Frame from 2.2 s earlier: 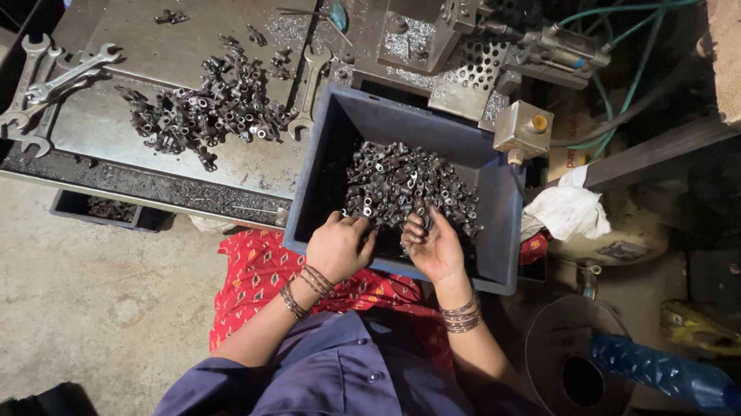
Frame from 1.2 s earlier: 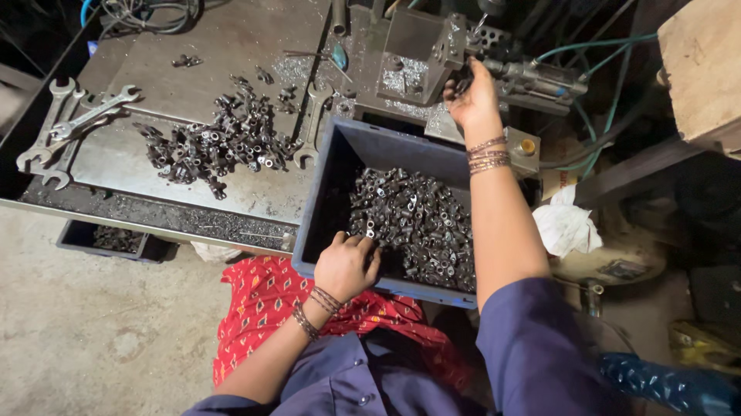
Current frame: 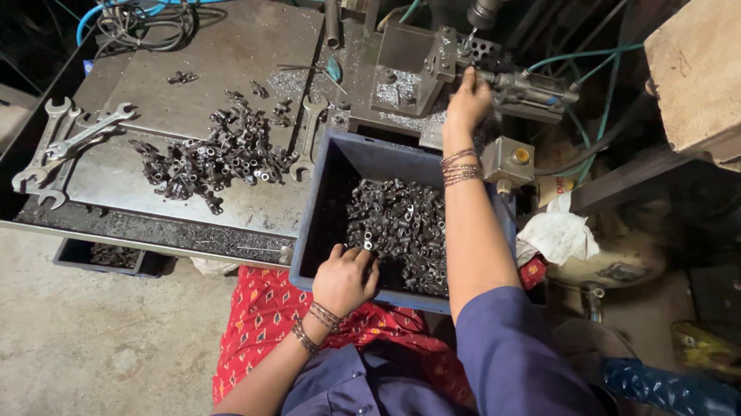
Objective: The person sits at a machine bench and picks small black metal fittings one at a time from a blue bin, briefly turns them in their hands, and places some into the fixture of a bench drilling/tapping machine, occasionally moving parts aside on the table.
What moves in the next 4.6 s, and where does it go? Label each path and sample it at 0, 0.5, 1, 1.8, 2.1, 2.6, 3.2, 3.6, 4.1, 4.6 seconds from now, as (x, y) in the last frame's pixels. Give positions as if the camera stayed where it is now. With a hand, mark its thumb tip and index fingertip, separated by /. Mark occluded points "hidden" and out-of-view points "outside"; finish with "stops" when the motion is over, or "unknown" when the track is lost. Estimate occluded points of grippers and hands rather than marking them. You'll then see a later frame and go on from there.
small black metal fitting: hidden hidden hidden (386, 236) (389, 255) stops
left hand: (375, 263)/(364, 264) (376, 265)/(365, 264) (377, 260)/(370, 259) (372, 230)/(376, 227) (375, 259)/(365, 251) (378, 265)/(362, 258) stops
right hand: (471, 61)/(466, 62) (517, 167)/(523, 149) (514, 181)/(523, 153) (396, 246)/(396, 231) (394, 261)/(394, 252) stops

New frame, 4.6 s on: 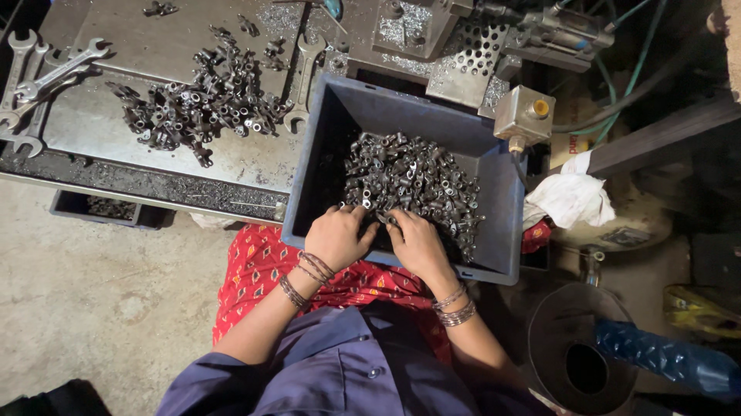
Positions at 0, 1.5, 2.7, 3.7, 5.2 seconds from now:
small black metal fitting: (386, 216) (475, 33) (487, 13) hidden hidden
left hand: (376, 226)/(358, 219) (373, 219)/(358, 215) (373, 217)/(360, 214) (377, 214)/(357, 212) (387, 228)/(373, 222)
right hand: (390, 225)/(390, 215) outside/(484, 16) outside (517, 147)/(529, 113) (392, 220)/(395, 213)

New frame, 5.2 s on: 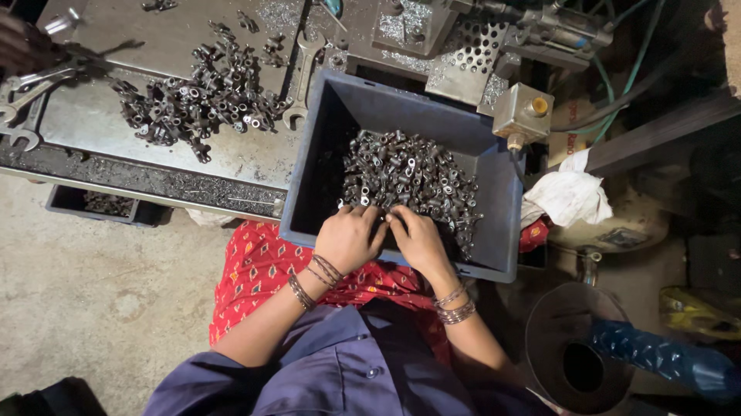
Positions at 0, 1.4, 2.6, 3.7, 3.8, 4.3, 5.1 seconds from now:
small black metal fitting: (388, 216) (388, 218) (389, 218) (476, 75) (481, 78) (491, 4) (487, 11)
right hand: (390, 217)/(393, 211) (390, 219)/(391, 213) (391, 219)/(392, 213) (481, 45)/(477, 62) (482, 50)/(477, 53) outside (539, 136)/(534, 109)

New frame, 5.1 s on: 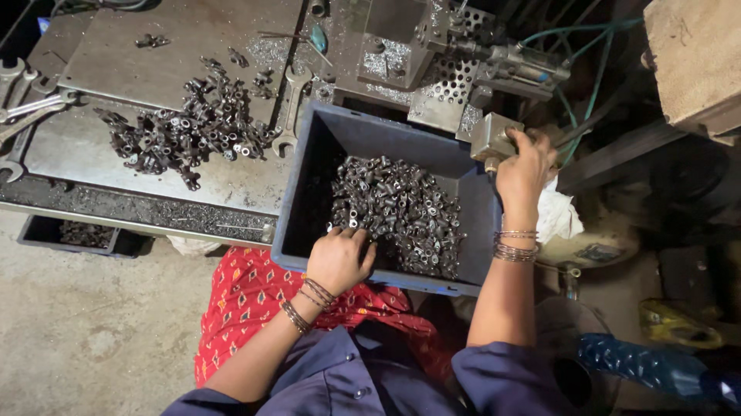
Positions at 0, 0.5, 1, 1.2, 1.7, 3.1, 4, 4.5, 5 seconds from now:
handful of black metal fittings: hidden hidden hidden hidden hidden (243, 149) (242, 158) (286, 201) (316, 224)
small black metal fitting: hidden hidden hidden hidden hidden hidden hidden (303, 195) (444, 82)
left hand: (373, 245)/(359, 243) (326, 190)/(360, 194) (345, 185)/(347, 173) (278, 124)/(267, 109) (275, 142)/(289, 128) (253, 164)/(264, 147) (218, 135)/(238, 142) (282, 177)/(291, 191) (330, 220)/(315, 223)
right hand: (514, 158)/(508, 134) (380, 237)/(376, 214) (402, 227)/(399, 211) (399, 235)/(396, 223) (398, 236)/(396, 225) (388, 242)/(386, 229) (386, 240)/(385, 229) (392, 236)/(386, 227) (460, 54)/(447, 69)

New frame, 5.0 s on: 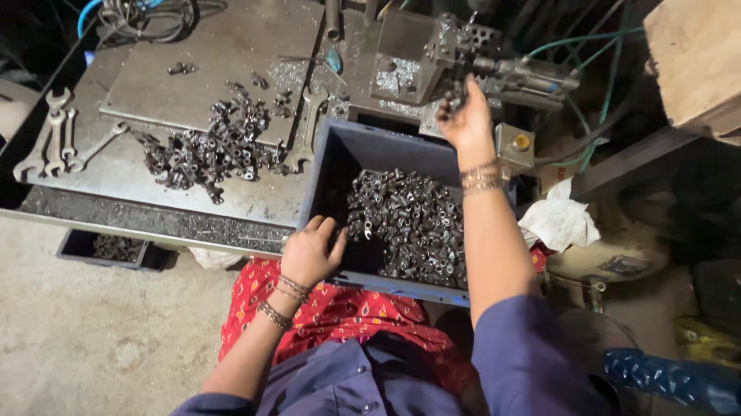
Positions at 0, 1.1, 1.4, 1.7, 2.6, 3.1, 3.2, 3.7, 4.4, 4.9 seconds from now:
handful of black metal fittings: (332, 235) hidden hidden hidden hidden (357, 238) (357, 237) (371, 244) (354, 229) (361, 238)
small black metal fitting: (455, 96) (464, 80) (476, 61) (475, 58) (468, 60) hidden hidden hidden hidden hidden
small black metal fitting: hidden hidden hidden hidden hidden (377, 219) (375, 227) (406, 232) (390, 244) (387, 255)
left hand: (346, 230)/(331, 234) (342, 230)/(330, 233) (341, 230)/(328, 232) (340, 228)/(328, 230) (343, 233)/(329, 233) (342, 209)/(354, 224) (345, 209)/(357, 222) (375, 221)/(380, 216) (361, 232)/(355, 227) (367, 242)/(360, 230)
right hand: (470, 69)/(458, 83) (473, 54)/(476, 56) (488, 49)/(469, 54) (490, 49)/(462, 55) (531, 162)/(522, 145) (400, 224)/(400, 203) (388, 234)/(379, 225) (425, 224)/(413, 223) (381, 250)/(387, 240) (376, 261)/(379, 246)

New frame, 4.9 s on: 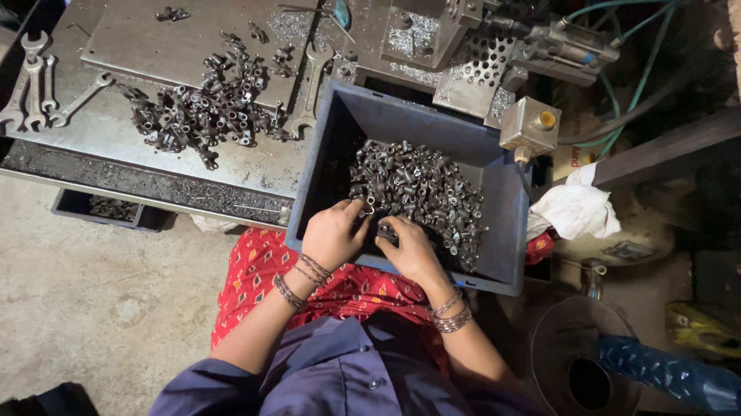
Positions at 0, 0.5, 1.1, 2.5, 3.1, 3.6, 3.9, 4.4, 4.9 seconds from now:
small black metal fitting: (388, 232) (388, 233) (388, 233) (466, 102) (493, 45) (507, 30) (495, 18) (496, 22) hidden
right hand: (376, 238)/(381, 223) (376, 239)/(381, 220) (376, 239)/(382, 221) (483, 88)/(478, 86) (509, 16)/(500, 33) (500, 29)/(511, 13) outside/(491, 8) (547, 127)/(546, 110) (549, 145)/(542, 115)

